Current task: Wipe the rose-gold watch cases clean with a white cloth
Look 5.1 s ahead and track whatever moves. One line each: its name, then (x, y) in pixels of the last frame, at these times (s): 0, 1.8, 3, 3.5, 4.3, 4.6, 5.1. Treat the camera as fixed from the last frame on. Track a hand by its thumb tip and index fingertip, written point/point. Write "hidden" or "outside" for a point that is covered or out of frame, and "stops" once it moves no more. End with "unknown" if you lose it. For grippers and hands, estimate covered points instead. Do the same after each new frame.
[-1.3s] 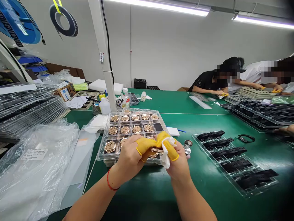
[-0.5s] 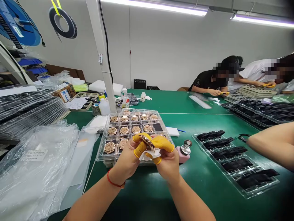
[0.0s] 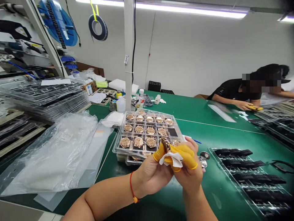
white cloth: (172, 160) (178, 141) (171, 156) (166, 158) (160, 168) (167, 165) (172, 155)
rose-gold watch case: (166, 146) (173, 132) stops
rose-gold watch case: (130, 117) (130, 114) (160, 149) (157, 151) (157, 158) (157, 164) (161, 156)
left hand: (168, 144)/(175, 147) (130, 117)/(131, 116) (160, 152)/(164, 152) (153, 151)/(158, 147) (150, 155)/(157, 155) (152, 159)/(159, 158) (158, 157)/(158, 156)
right hand: (169, 156)/(168, 156) (174, 139)/(177, 134) (168, 154)/(161, 150) (164, 156)/(161, 145) (157, 164)/(159, 163) (166, 167)/(159, 161) (166, 152)/(162, 154)

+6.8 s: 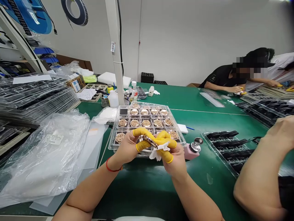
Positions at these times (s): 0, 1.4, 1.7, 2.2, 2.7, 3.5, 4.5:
white cloth: (159, 151) (155, 146) (154, 148) (195, 128) (176, 134) (166, 135) (176, 143)
rose-gold watch case: (150, 142) (149, 136) (149, 137) (135, 113) (130, 112) (124, 111) (124, 111)
rose-gold watch case: (134, 112) (134, 112) (134, 112) (134, 112) (134, 111) (156, 131) (156, 136)
left hand: (152, 143)/(152, 139) (152, 136)/(156, 141) (150, 136)/(153, 138) (135, 115)/(132, 109) (132, 111)/(135, 108) (156, 130)/(155, 131) (155, 137)/(155, 140)
right hand: (156, 150)/(154, 145) (153, 143)/(152, 142) (155, 143)/(152, 144) (196, 121)/(191, 120) (177, 126)/(174, 123) (168, 129)/(165, 125) (172, 134)/(171, 137)

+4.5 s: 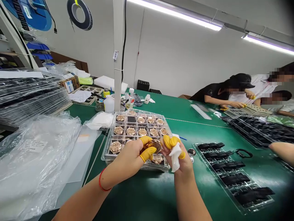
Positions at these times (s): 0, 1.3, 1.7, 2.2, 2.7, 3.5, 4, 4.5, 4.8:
white cloth: (175, 157) (163, 158) (169, 165) (171, 164) (165, 158) (184, 149) (168, 162) (179, 178) (177, 179)
rose-gold watch case: (154, 147) (159, 149) (163, 153) (164, 156) (157, 155) (169, 159) (161, 160) (162, 177) (159, 169)
left hand: (154, 149)/(153, 151) (157, 149)/(159, 148) (162, 156)/(165, 150) (158, 153)/(163, 150) (154, 149)/(155, 148) (165, 162)/(166, 159) (156, 152)/(160, 153) (158, 167)/(159, 171) (160, 164)/(159, 162)
right hand: (171, 146)/(170, 149) (164, 155)/(162, 151) (170, 160)/(168, 152) (170, 155)/(166, 151) (155, 155)/(156, 150) (182, 142)/(177, 146) (162, 166)/(159, 157) (166, 182)/(166, 176) (164, 172)/(163, 167)

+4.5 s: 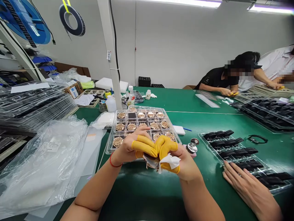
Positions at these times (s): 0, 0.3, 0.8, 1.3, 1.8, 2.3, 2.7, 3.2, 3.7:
white cloth: (170, 162) (168, 163) (168, 146) (159, 147) (165, 140) (164, 143) (168, 148) (166, 144) (169, 155)
rose-gold watch case: (152, 161) (149, 154) (158, 145) (150, 138) (155, 143) (154, 138) (156, 143) (157, 142) (156, 151)
left hand: (150, 154)/(153, 158) (153, 152)/(153, 151) (158, 147)/(157, 147) (151, 139)/(153, 129) (160, 149)/(159, 139) (152, 141)/(155, 129) (151, 139)/(156, 135) (157, 143)/(157, 147) (153, 147)/(159, 149)
right hand: (157, 167)/(159, 161) (157, 159)/(154, 154) (163, 138)/(160, 138) (156, 144)/(154, 142) (156, 140)/(154, 139) (157, 139)/(153, 133) (162, 144)/(153, 138) (162, 139)/(157, 134) (162, 152)/(160, 151)

